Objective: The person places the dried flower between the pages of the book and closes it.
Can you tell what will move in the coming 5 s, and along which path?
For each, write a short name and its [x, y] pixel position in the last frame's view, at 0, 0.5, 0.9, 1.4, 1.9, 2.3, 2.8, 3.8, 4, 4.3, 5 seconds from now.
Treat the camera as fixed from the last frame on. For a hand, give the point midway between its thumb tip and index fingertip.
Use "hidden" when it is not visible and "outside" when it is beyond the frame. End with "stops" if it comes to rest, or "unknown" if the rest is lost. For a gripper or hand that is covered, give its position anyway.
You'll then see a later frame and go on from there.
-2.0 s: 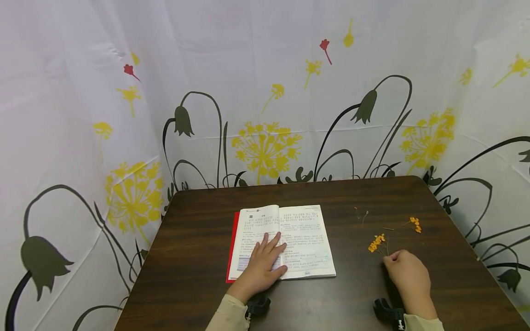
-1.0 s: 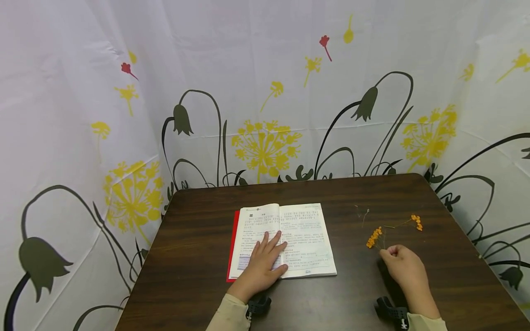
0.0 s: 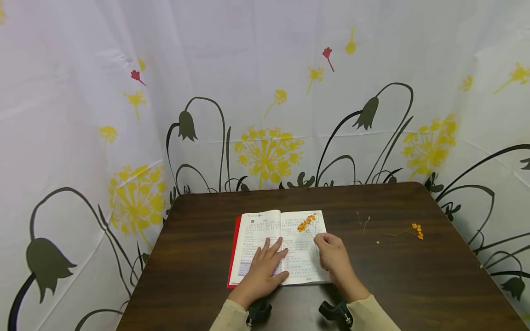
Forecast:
dried orange flower sprig: [307, 223] [294, 226] stops
right hand: [303, 240] [290, 240] [290, 240] [288, 251] [306, 266] [310, 266] [315, 266] [312, 248] [308, 253] [303, 251] [283, 264]

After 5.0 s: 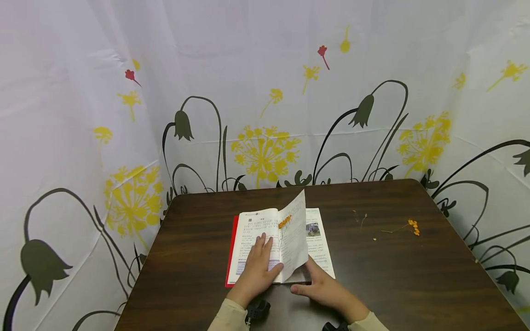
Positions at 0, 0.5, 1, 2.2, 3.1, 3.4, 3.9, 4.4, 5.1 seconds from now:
left hand: [266, 249] [257, 244] [232, 233] [265, 249] [273, 254] stops
right hand: [281, 263] [274, 273] [270, 282] [268, 286] [270, 286] [271, 286] [300, 253] [370, 228] [384, 237]

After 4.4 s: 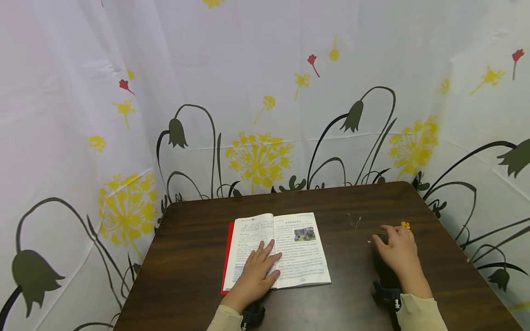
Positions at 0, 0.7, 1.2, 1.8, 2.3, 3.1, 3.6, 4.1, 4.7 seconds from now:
dried orange flower sprig: [405, 225] [403, 227] [391, 226] [390, 229] [394, 221] [361, 217] [304, 224] [287, 232] [285, 231]
right hand: [364, 230] [378, 239] [386, 243] [387, 247] [387, 242] [354, 232] [300, 237] [281, 244] [279, 247]

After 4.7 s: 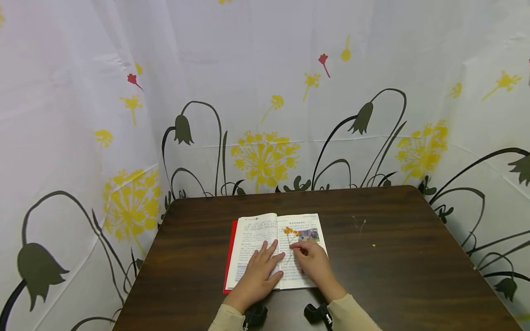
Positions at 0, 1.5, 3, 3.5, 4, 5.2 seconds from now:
left hand: [273, 261] [276, 264] [269, 256] [266, 254] [259, 253] unknown
right hand: [282, 248] [309, 269] [301, 240] [275, 266] [267, 278] [263, 289]

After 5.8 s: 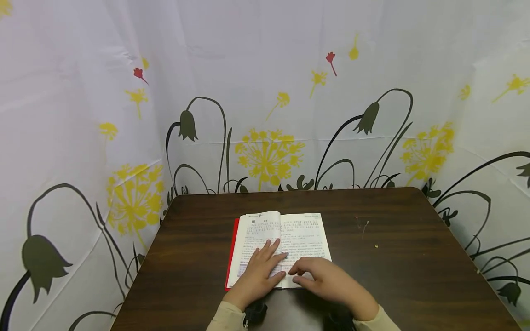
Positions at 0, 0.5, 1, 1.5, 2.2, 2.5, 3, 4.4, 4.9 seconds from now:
thin dried stem with pale buds: [365, 226] [365, 226] [365, 226] [366, 224] [361, 223] [362, 220] [321, 217] [288, 248] [288, 248]
right hand: [280, 275] [339, 218] [356, 231] [352, 235] [353, 236] [353, 233] [315, 230] [297, 255] [308, 267]

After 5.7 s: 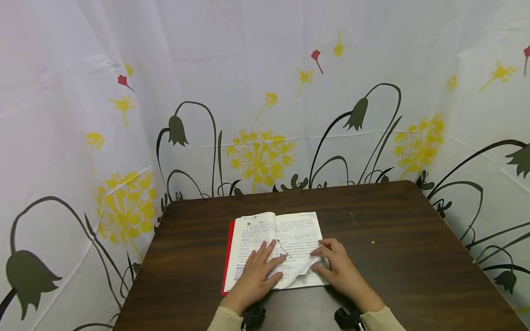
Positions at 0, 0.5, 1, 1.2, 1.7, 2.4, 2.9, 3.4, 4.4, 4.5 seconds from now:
tiny dried twig: [352, 217] [352, 217] [352, 217] [352, 217] [352, 217] [352, 217] [352, 217] [352, 217] [351, 225] [349, 228]
left hand: [274, 263] [274, 263] [256, 247] [241, 244] [264, 249] [273, 261] [274, 264] unknown
right hand: [301, 257] [301, 257] [272, 279] [268, 287] [267, 293] [269, 295] [293, 252] [347, 207] [344, 228] [344, 229]

